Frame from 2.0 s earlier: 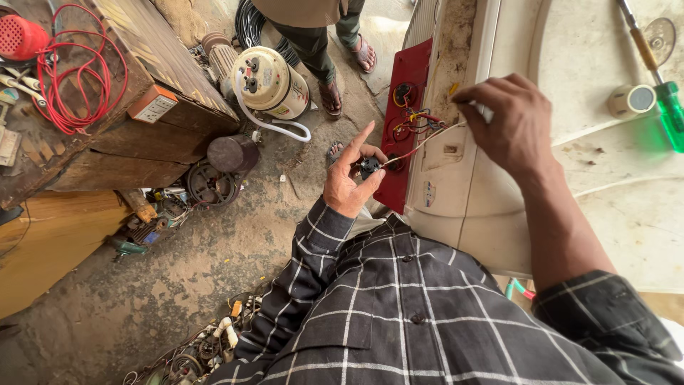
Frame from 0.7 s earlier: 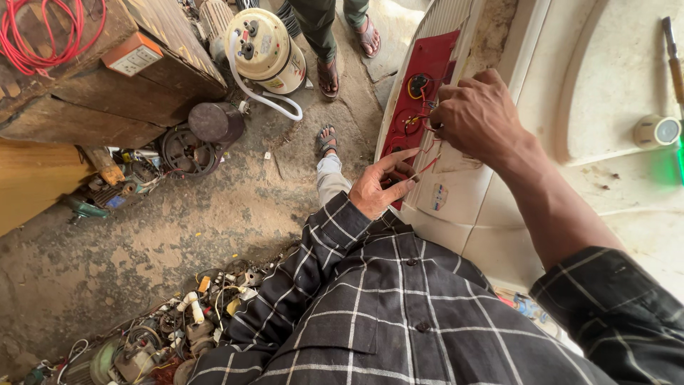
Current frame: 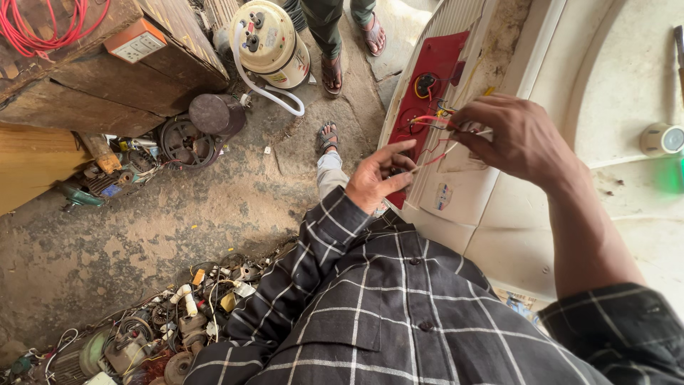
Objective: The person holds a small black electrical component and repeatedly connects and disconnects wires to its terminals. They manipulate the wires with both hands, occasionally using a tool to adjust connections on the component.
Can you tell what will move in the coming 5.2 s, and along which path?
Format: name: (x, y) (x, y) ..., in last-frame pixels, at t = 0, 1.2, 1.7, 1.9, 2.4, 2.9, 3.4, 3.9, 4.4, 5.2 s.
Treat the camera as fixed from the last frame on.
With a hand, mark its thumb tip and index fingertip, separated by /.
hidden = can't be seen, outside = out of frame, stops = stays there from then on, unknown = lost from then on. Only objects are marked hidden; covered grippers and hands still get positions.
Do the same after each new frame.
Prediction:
small black rotary switch: (393, 173) (396, 145) (407, 133) (413, 138) (413, 139) (402, 153) (401, 174) (400, 176) (400, 183) (406, 161)
thin white wire: (438, 156) (425, 147) (429, 138) (435, 138) (450, 137) (464, 136) (453, 152) (452, 149) (453, 151) (429, 170)
thin red lead wire: (433, 120) (443, 130) (437, 124) (436, 133) (437, 134) (483, 111) (449, 119) (459, 117) (452, 155) (456, 130)
left hand: (411, 180)/(414, 144) (397, 160)/(388, 96) (401, 146)/(395, 83) (402, 147)/(407, 93) (413, 158)/(405, 92) (396, 170)/(396, 109) (395, 192)/(402, 135) (396, 195)/(405, 136) (397, 199)/(408, 144) (406, 166)/(401, 124)
right hand: (454, 135)/(459, 126) (443, 141)/(453, 134) (436, 129)/(441, 117) (427, 148)/(429, 128) (437, 138)/(444, 132) (502, 82)/(519, 82) (425, 95)/(434, 90) (459, 91)/(470, 85) (463, 199)/(464, 190) (446, 156)/(450, 151)

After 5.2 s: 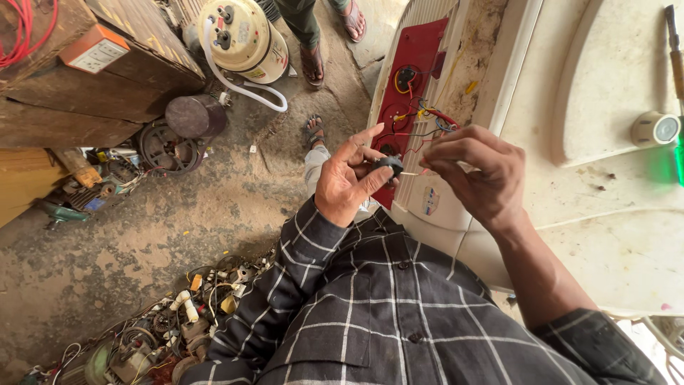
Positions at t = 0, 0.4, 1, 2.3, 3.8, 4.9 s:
small black rotary switch: (389, 167) (390, 166) (391, 166) (391, 166) (392, 172) (405, 168)
thin white wire: (414, 174) (412, 174) (410, 173) (414, 173) (469, 132) (445, 140)
thin red lead wire: (438, 134) (413, 161) (412, 161) (416, 154) (406, 163) (424, 161)
left hand: (388, 173)/(381, 127) (389, 169)/(384, 130) (389, 168)/(382, 128) (391, 170)/(383, 126) (398, 181)/(390, 130) (414, 191)/(411, 123)
right hand: (430, 161)/(433, 156) (417, 160)/(414, 155) (414, 165)/(416, 157) (425, 158)/(423, 150) (411, 174)/(409, 160) (427, 167)/(426, 162)

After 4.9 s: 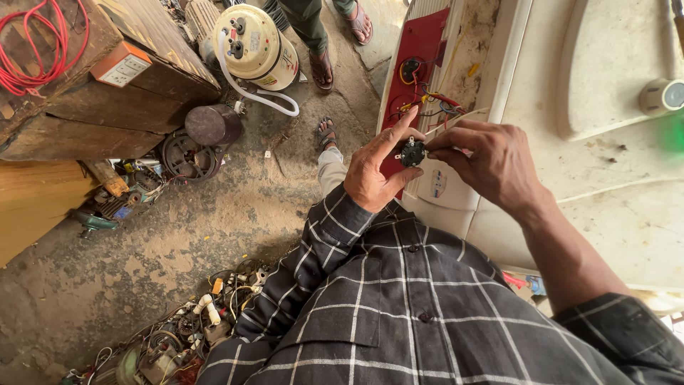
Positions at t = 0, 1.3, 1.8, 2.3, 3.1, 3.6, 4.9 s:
left hand: (421, 175)/(414, 106) (418, 177)/(399, 103) (419, 170)/(405, 103) (414, 169)/(395, 105) (417, 175)/(399, 105) (394, 158)/(393, 118) (394, 159)/(388, 118)
right hand: (433, 151)/(432, 146) (433, 155)/(430, 148) (434, 150)/(434, 141) (424, 154)/(429, 140) (432, 164)/(432, 162) (433, 152)/(419, 147) (424, 158)/(427, 145)

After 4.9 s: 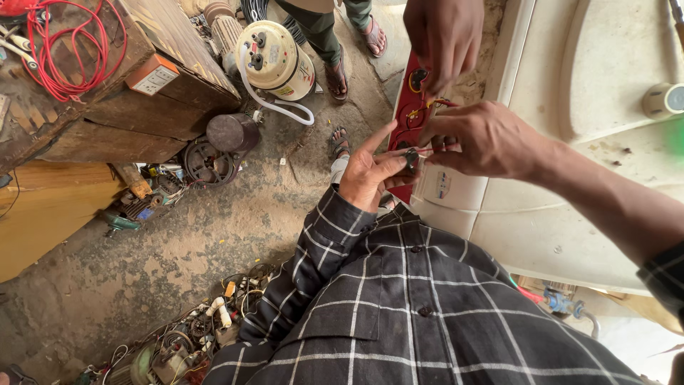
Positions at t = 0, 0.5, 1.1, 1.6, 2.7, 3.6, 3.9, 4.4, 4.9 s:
small black rotary switch: (409, 159) (410, 170) (413, 170) (407, 166) (408, 168) (411, 157) (407, 152) stops
thin white wire: hidden hidden (429, 168) (426, 166) (422, 165) (448, 129) (448, 129) (449, 128) (471, 118)
left hand: (401, 161)/(396, 123) (396, 160)/(407, 137) (404, 167)/(394, 120) (393, 155)/(399, 126) (405, 160)/(383, 109) (411, 168)/(397, 105) (407, 161)/(380, 99) (403, 156)/(374, 94) (408, 160)/(382, 99)
right hand: (429, 161)/(433, 148) (438, 153)/(415, 147) (427, 159)/(426, 158) (426, 157)/(425, 145) (426, 161)/(422, 151) (432, 167)/(436, 155) (430, 166)/(434, 152) (428, 162)/(429, 150) (428, 161)/(429, 152)

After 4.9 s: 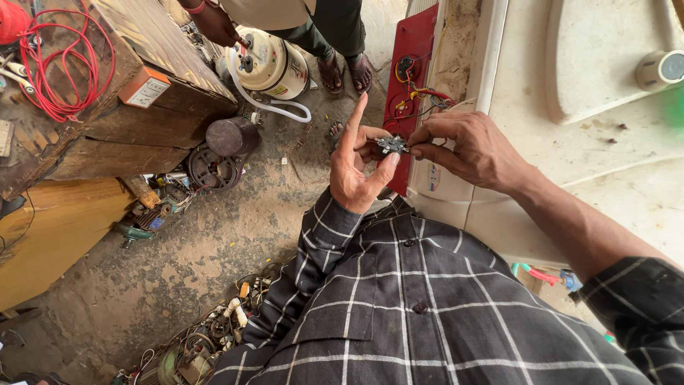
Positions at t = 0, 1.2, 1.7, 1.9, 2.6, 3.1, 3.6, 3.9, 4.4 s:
small black rotary switch: (392, 144) (394, 148) (394, 156) (395, 158) (403, 161) stops
left hand: (395, 155)/(362, 95) (390, 147)/(378, 103) (388, 147)/(386, 102) (386, 150)/(383, 103) (392, 148)/(398, 111) (387, 150)/(399, 117) (387, 148)/(399, 114) (386, 145)/(398, 111) (390, 147)/(404, 122)

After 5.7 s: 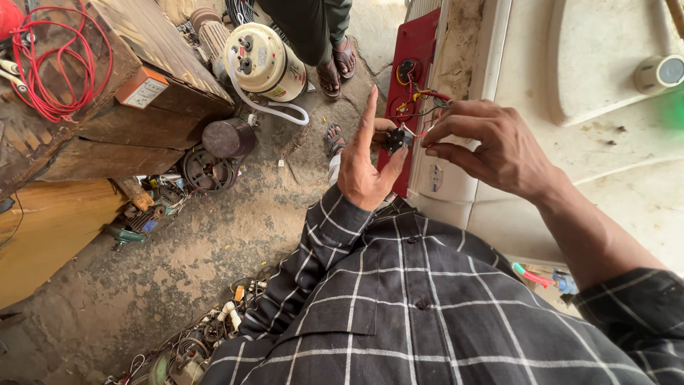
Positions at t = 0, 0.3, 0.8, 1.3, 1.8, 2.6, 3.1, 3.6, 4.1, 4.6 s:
thin white wire: (423, 133) (435, 123) (438, 119) (430, 125) (462, 105) hidden hidden hidden hidden hidden
thin red lead wire: (423, 137) (430, 129) (433, 124) (423, 132) (413, 139) stops
left hand: (403, 149)/(370, 87) (406, 150)/(373, 89) (402, 149)/(363, 95) (396, 151)/(365, 90) (399, 145)/(366, 87) (405, 148)/(369, 88) (405, 148)/(371, 88) (408, 149)/(373, 89) (408, 151)/(378, 91) (409, 152)/(382, 94)
right hand: (430, 153)/(429, 140) (434, 153)/(435, 141) (447, 138)/(444, 129) (430, 142)/(431, 133) (416, 151)/(413, 141) (419, 137)/(424, 130) stops

